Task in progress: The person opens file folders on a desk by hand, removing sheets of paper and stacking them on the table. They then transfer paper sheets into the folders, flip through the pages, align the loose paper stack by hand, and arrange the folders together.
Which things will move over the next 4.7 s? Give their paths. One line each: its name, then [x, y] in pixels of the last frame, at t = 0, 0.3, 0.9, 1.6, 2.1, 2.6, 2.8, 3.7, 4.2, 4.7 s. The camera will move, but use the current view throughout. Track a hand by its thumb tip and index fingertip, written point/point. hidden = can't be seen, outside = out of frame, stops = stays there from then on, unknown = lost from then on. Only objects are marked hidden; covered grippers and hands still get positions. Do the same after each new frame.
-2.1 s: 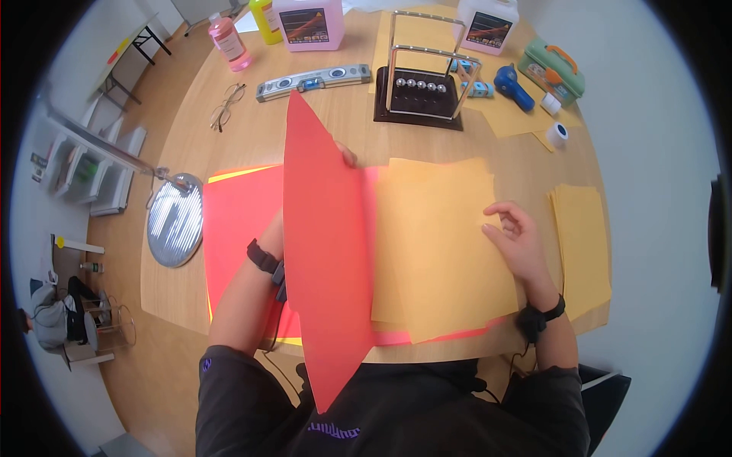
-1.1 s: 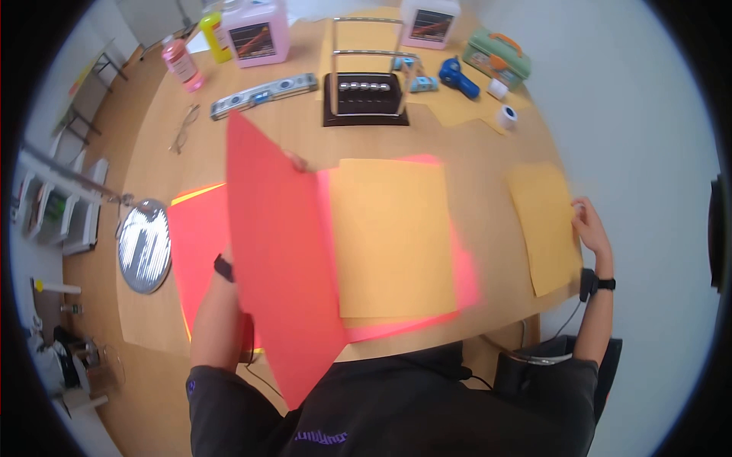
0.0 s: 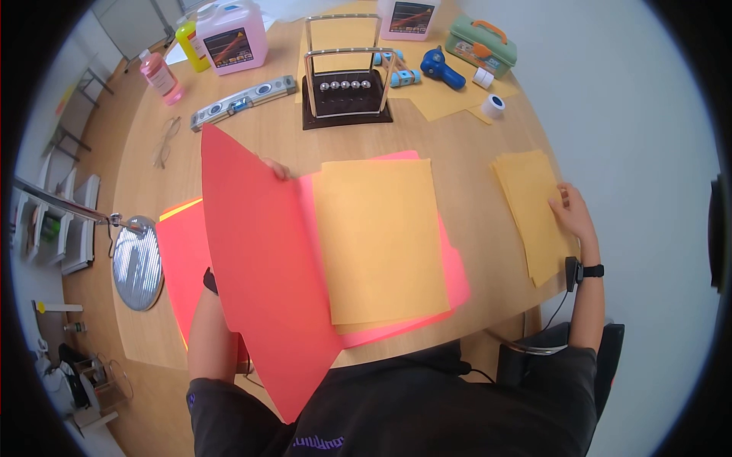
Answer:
yellow paper sheet: [382, 242] [382, 242] [381, 237] [390, 208] [520, 219] [539, 216] [536, 212] [536, 212] [536, 212] hidden
yellow paper sheet: hidden hidden hidden [342, 283] [342, 283] [342, 283] [342, 283] [387, 251] [400, 231] [549, 200]
left hand: [261, 174]/[271, 175] [255, 174]/[267, 177] [261, 173]/[274, 180] [271, 177]/[278, 181] [270, 173]/[280, 183] [272, 174]/[281, 182] [276, 181]/[284, 186] [253, 169]/[268, 183] [269, 174]/[281, 183] [264, 169]/[279, 181]
right hand: [551, 201]/[559, 186] [528, 195]/[537, 171] [416, 231]/[425, 181] [438, 205]/[439, 162] [557, 196]/[554, 165] [561, 205]/[565, 191] [556, 202]/[564, 182] [429, 235]/[423, 212] [447, 206]/[444, 187] [576, 186]/[573, 182]

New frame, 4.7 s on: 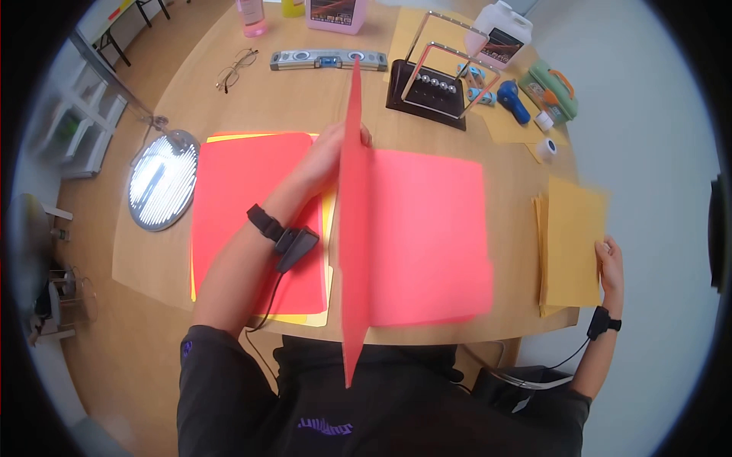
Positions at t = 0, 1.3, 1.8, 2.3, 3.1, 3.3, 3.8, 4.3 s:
red file folder: [377, 238] [455, 220] [378, 208] [265, 220] [302, 192] stops
red file folder: hidden [417, 241] [417, 241] [417, 241] [417, 241] [414, 238] [426, 246] [366, 251]
yellow paper sheet: [574, 243] [560, 254] stops
left hand: [360, 126]/[371, 143] [418, 159]/[416, 134] [300, 209]/[285, 167] [214, 222]/[192, 191] [404, 207]/[405, 146] [398, 208]/[413, 153] [372, 173]/[399, 144] [363, 149]/[355, 148]
right hand: [598, 239]/[596, 235] [498, 217]/[498, 185] [467, 244]/[457, 221] [457, 253]/[466, 213] [452, 253]/[464, 209] [460, 242]/[473, 203] [493, 219]/[488, 204] [463, 245]/[483, 202]

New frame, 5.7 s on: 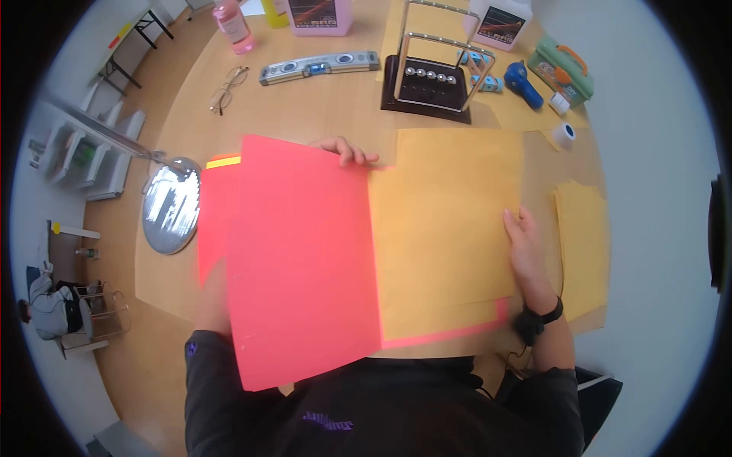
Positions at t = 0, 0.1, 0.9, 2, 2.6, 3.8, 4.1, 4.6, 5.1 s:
yellow paper sheet: [454, 217] [460, 215] [601, 242] [577, 240] [577, 240] hidden hidden hidden hidden
yellow paper sheet: [435, 314] [435, 314] [435, 314] [432, 252] [446, 273] [589, 245] [589, 245] hidden hidden
yellow paper sheet: hidden hidden hidden hidden [403, 225] [446, 260] [447, 249] [599, 249] [584, 248]
right hand: [505, 211]/[496, 198] [507, 209]/[498, 197] [617, 243]/[618, 224] [469, 249]/[481, 199] [477, 249]/[477, 214] [490, 237]/[498, 234] [502, 225]/[498, 217] [625, 222]/[621, 205] [606, 236]/[606, 230]

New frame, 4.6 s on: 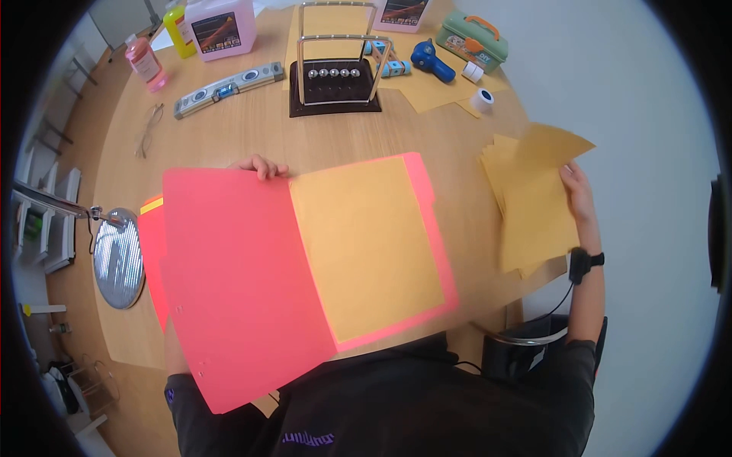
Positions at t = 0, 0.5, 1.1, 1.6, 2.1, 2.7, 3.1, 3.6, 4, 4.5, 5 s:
yellow paper sheet: [368, 248] [368, 248] [368, 248] [370, 242] [371, 244] [374, 245] [401, 196] [531, 201] [525, 200] stops
yellow paper sheet: hidden hidden hidden hidden hidden hidden [347, 279] [347, 279] [347, 279] [347, 279] [341, 254]
right hand: [562, 168]/[554, 153] [547, 186]/[545, 180] [391, 235]/[394, 182] [405, 222]/[411, 203] [416, 207]/[418, 183] [405, 231]/[403, 182] [443, 187]/[444, 159] [559, 170]/[554, 165] [522, 188]/[525, 159] [395, 226]/[398, 176] [395, 223]/[386, 199]

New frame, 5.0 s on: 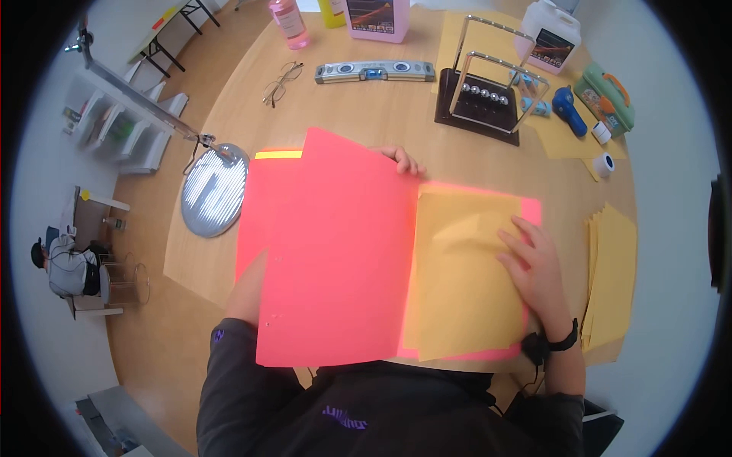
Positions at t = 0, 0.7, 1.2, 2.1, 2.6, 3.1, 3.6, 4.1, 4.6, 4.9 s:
yellow paper sheet: [469, 274] [490, 280] [485, 252] [610, 278] stops
yellow paper sheet: hidden hidden [466, 276] [466, 276] [466, 276] [472, 276] [474, 277] [477, 276] [495, 256] [493, 258]
right hand: [504, 259]/[505, 234] [510, 261]/[527, 218] [518, 251]/[527, 218] [630, 266]/[638, 251] [505, 270]/[529, 222] [496, 280]/[509, 238] [509, 267]/[534, 227] [513, 263]/[518, 236] [528, 256]/[534, 232] [532, 252]/[532, 234]

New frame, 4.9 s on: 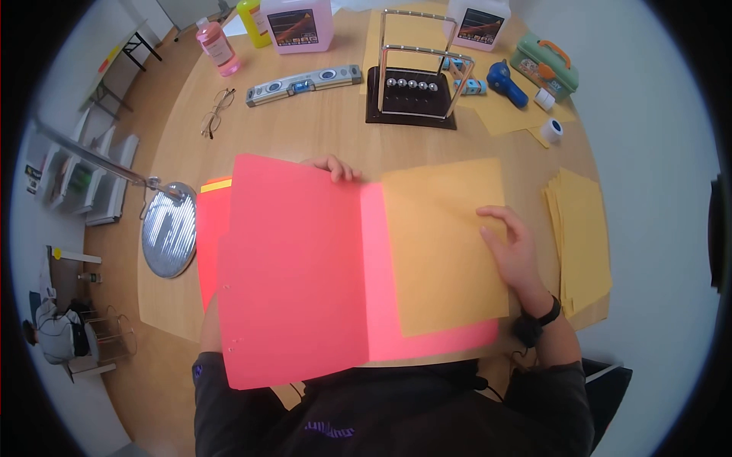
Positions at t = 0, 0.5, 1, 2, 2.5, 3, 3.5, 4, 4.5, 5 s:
red file folder: [359, 272] [351, 276] [399, 279] [418, 275] [290, 272] [293, 259] stops
yellow paper sheet: [446, 246] [555, 208] [583, 237] hidden hidden hidden hidden hidden hidden hidden
stack of yellow paper: [580, 244] [580, 244] [580, 244] [582, 249] [585, 252] [572, 277] [543, 272] [545, 269] [559, 258] [578, 225]
left hand: [330, 181]/[334, 180] [320, 156]/[330, 163] [373, 147]/[364, 153] [381, 212]/[386, 187] [286, 219]/[290, 171] [567, 261]/[550, 248] [527, 246]/[500, 222] [530, 231]/[499, 207] [534, 226]/[536, 215] [519, 175]/[502, 141]
right hand: [484, 232]/[481, 214] [595, 204]/[605, 187] [600, 228]/[605, 208] [594, 232]/[601, 220] [591, 234]/[596, 221] [573, 238]/[582, 229] [549, 250]/[562, 228] [547, 250]/[561, 229] [559, 240]/[576, 217] [570, 223]/[580, 206]

